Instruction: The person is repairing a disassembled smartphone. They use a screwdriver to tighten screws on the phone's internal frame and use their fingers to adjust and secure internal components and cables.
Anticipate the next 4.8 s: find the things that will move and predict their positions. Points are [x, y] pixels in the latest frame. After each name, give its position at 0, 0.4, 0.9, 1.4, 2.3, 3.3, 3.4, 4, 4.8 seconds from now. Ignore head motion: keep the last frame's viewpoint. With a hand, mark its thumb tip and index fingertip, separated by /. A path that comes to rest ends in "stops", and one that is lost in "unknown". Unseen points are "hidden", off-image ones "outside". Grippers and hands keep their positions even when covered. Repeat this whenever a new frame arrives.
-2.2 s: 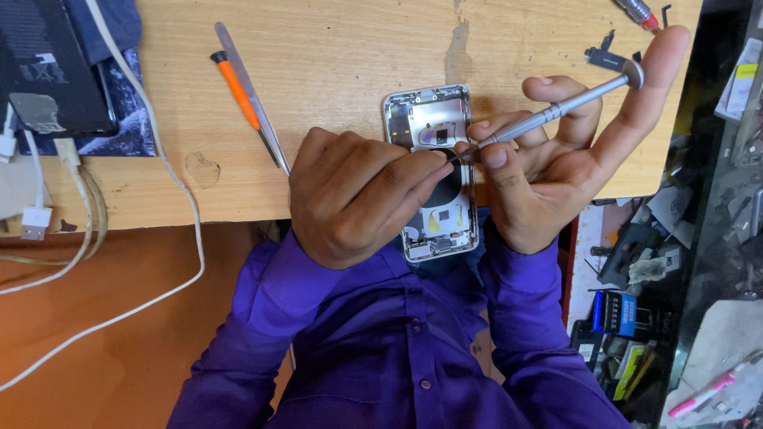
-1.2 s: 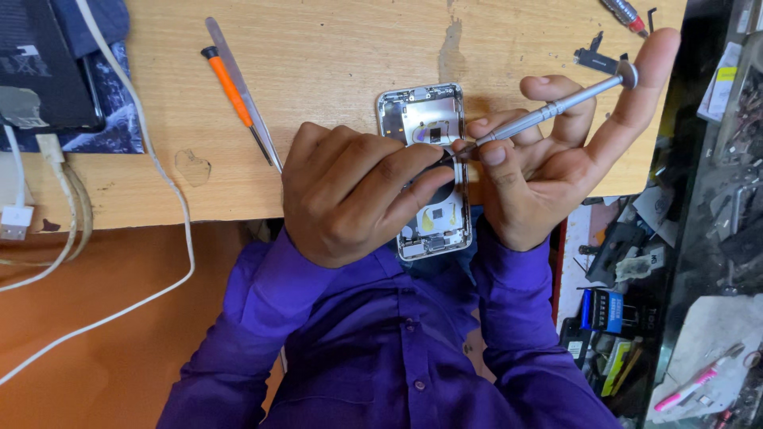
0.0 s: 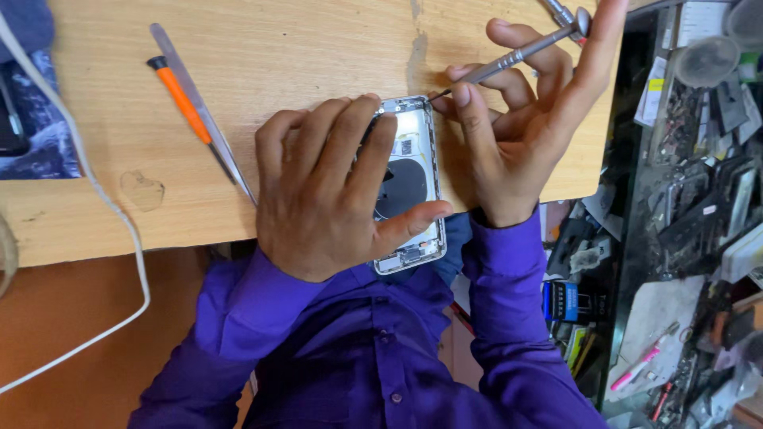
open smartphone housing: [401, 186] [391, 187] [387, 186] [386, 189] [416, 181] [400, 176] [397, 176] [389, 178] [383, 181]
silver precision screwdriver: [510, 58] [500, 65] [479, 81] [470, 74] [685, 112] [572, 136] [539, 138] [514, 151] [517, 147]
left hand: [450, 208]/[385, 124] [447, 211]/[375, 123] [444, 205]/[372, 119] [433, 202]/[370, 121] [449, 192]/[393, 117] [418, 179]/[410, 156] [418, 184]/[407, 159] [413, 174]/[400, 166] [416, 189]/[387, 139]
right hand: [463, 82]/[615, 25] [458, 99]/[615, 36] [449, 91]/[522, 67] [444, 85]/[518, 52] [629, 111]/outside [526, 152]/[678, 137] [483, 156]/[644, 128] [452, 163]/[619, 154] [457, 145]/[638, 133]

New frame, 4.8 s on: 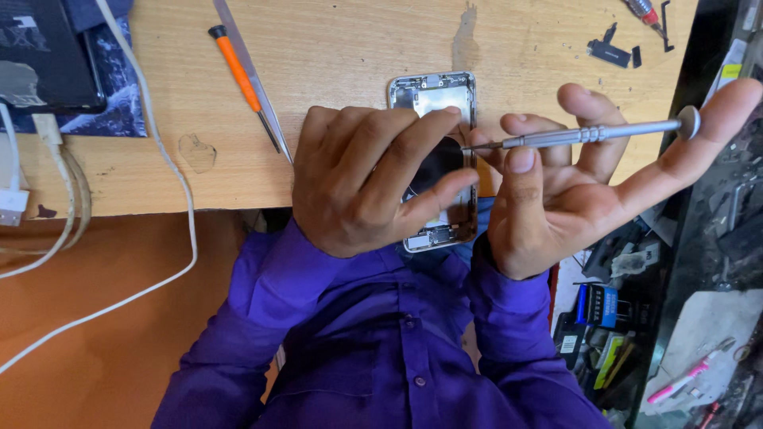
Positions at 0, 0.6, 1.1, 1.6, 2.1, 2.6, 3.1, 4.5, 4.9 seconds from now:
silver precision screwdriver: [584, 135] [499, 31] [458, 31] [426, 50] [441, 47] [641, 61] [734, 106] [585, 117] [582, 120]
left hand: [468, 174]/[445, 118] [394, 153]/[360, 125] [385, 150]/[351, 118] [381, 147]/[353, 114] [395, 134]/[400, 103] [436, 124]/[435, 104] [431, 126]/[426, 101] [470, 150]/[464, 138] [470, 149]/[467, 136]
right hand: [519, 128]/[732, 127] [442, 59]/outside [424, 61]/outside [415, 60]/[445, 21] [429, 63]/[470, 13] [580, 73]/outside [665, 115]/outside [528, 126]/[711, 109] [524, 129]/[716, 108]

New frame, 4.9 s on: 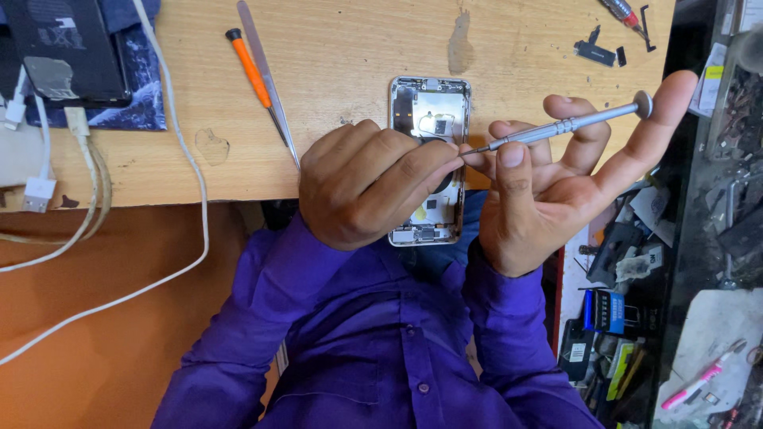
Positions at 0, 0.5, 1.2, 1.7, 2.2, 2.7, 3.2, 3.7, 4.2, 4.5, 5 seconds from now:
open smartphone housing: [429, 163] [429, 163] [470, 197] [468, 194] [467, 185] [465, 191] [462, 195] [465, 195] [467, 193] [475, 202] [464, 183]
silver precision screwdriver: [558, 127] [597, 75] [591, 122] [511, 129] [507, 120] [489, 131] [474, 128] [462, 125] [484, 119] [631, 149] [692, 124]
left hand: [456, 158]/[450, 144] [445, 304]/[434, 217] [437, 201]/[452, 212] [447, 233]/[443, 192] [445, 230]/[438, 188] [438, 235]/[436, 190] [443, 236]/[436, 190] [443, 234]/[437, 190] [442, 218]/[434, 185] [467, 214]/[450, 190] [448, 242]/[449, 206]
right hand: [504, 137]/[681, 112] [556, 89]/[714, 50] [546, 124]/[713, 115] [498, 134]/[574, 130] [493, 129]/[561, 121] [487, 150]/[513, 147] [490, 142]/[508, 136] [477, 150]/[487, 136] [468, 165]/[470, 149] [631, 158]/[741, 140] [663, 119]/[735, 102]

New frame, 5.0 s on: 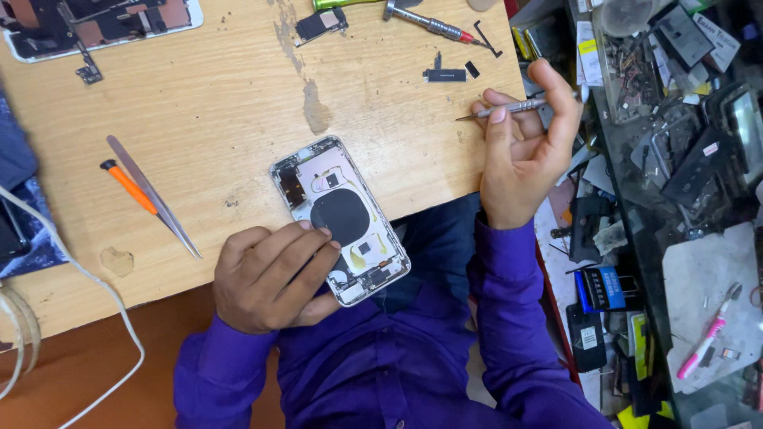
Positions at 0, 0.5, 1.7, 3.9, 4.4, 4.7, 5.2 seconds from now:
open smartphone housing: [341, 220] [334, 210] [324, 197] hidden hidden hidden [338, 267]
silver precision screwdriver: [520, 106] [519, 117] [466, 160] [400, 157] [414, 132] [357, 149] [349, 189]
left hand: [342, 277]/[331, 246] [336, 265]/[333, 238] [387, 207]/[372, 198] unknown
right hand: [498, 109]/[540, 79] [502, 118]/[549, 84] [425, 179]/[557, 126] [386, 175]/[442, 108] [391, 168]/[457, 95] [352, 181]/[388, 100] [351, 198]/[377, 158]

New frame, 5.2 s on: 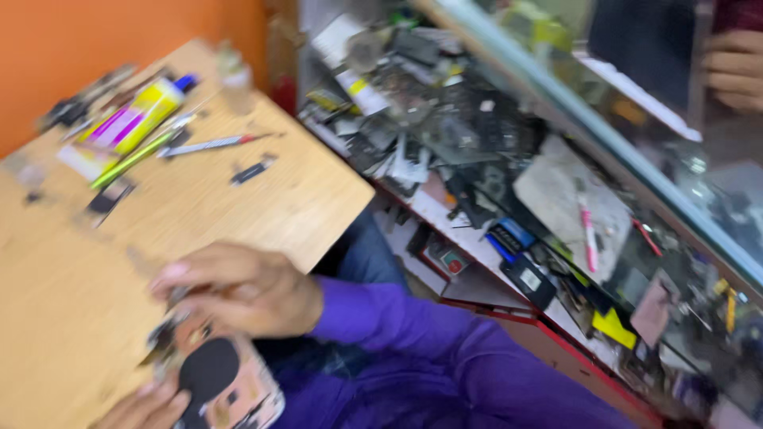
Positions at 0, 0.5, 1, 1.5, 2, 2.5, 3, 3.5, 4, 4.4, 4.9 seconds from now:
open smartphone housing: [215, 372] [206, 360] [183, 372] [173, 373] [176, 378] [181, 378] [186, 380] [190, 374] [235, 347] [270, 316] [214, 310]
silver precision screwdriver: [175, 304] [219, 286] [184, 306] [184, 302] [180, 326] [158, 333] [134, 341] [134, 341] [337, 306] [376, 292] [215, 224]
left hand: [255, 363]/[210, 345] [225, 387]/[173, 377] [210, 400]/[156, 389] [207, 399]/[149, 389] [205, 403]/[146, 393] [205, 401]/[145, 394] [208, 405]/[150, 393] [208, 400]/[154, 394] [250, 386]/[212, 380] [319, 364]/[292, 365] [237, 388]/[199, 371]
right hand: [195, 306]/[176, 268] [230, 280]/[227, 271] [201, 297]/[177, 301] [200, 291]/[177, 298] [187, 331]/[172, 339] [164, 348]/[140, 354] [161, 349]/[136, 357] [152, 364]/[133, 363] [337, 323]/[331, 281] [348, 306]/[339, 265] [202, 248]/[175, 238]

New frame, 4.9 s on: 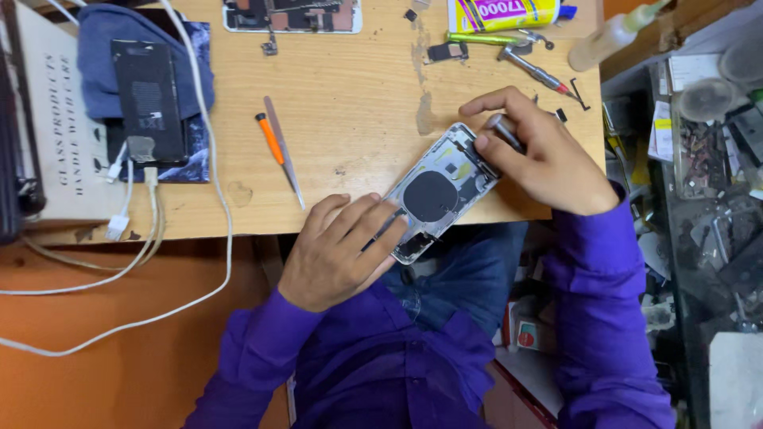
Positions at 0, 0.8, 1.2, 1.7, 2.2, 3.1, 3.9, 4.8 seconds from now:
open smartphone housing: [436, 193] [397, 182] [390, 170] [390, 167] [395, 166] [388, 159] stops
silver precision screwdriver: [505, 133] [528, 285] [531, 306] [588, 135] [562, 124] [503, 286] [669, 257] [458, 300]
black rectangular phone component with flex tab: [534, 121] [534, 121] [534, 121] [534, 121] [531, 127] [461, 295] [450, 278] [418, 274]
left hand: [396, 259]/[399, 224] [419, 245]/[396, 212] [423, 257]/[401, 207] [417, 232]/[401, 195] [424, 236]/[396, 189] [458, 310]/[462, 280] [437, 290]/[435, 274] [387, 280]/[387, 257]
right hand: [479, 143]/[466, 120] [506, 288]/[498, 293] [511, 308]/[502, 309] [569, 135]/[565, 124] [550, 129]/[544, 112] [480, 293]/[481, 279] [655, 265]/[645, 248] [428, 275]/[419, 256]

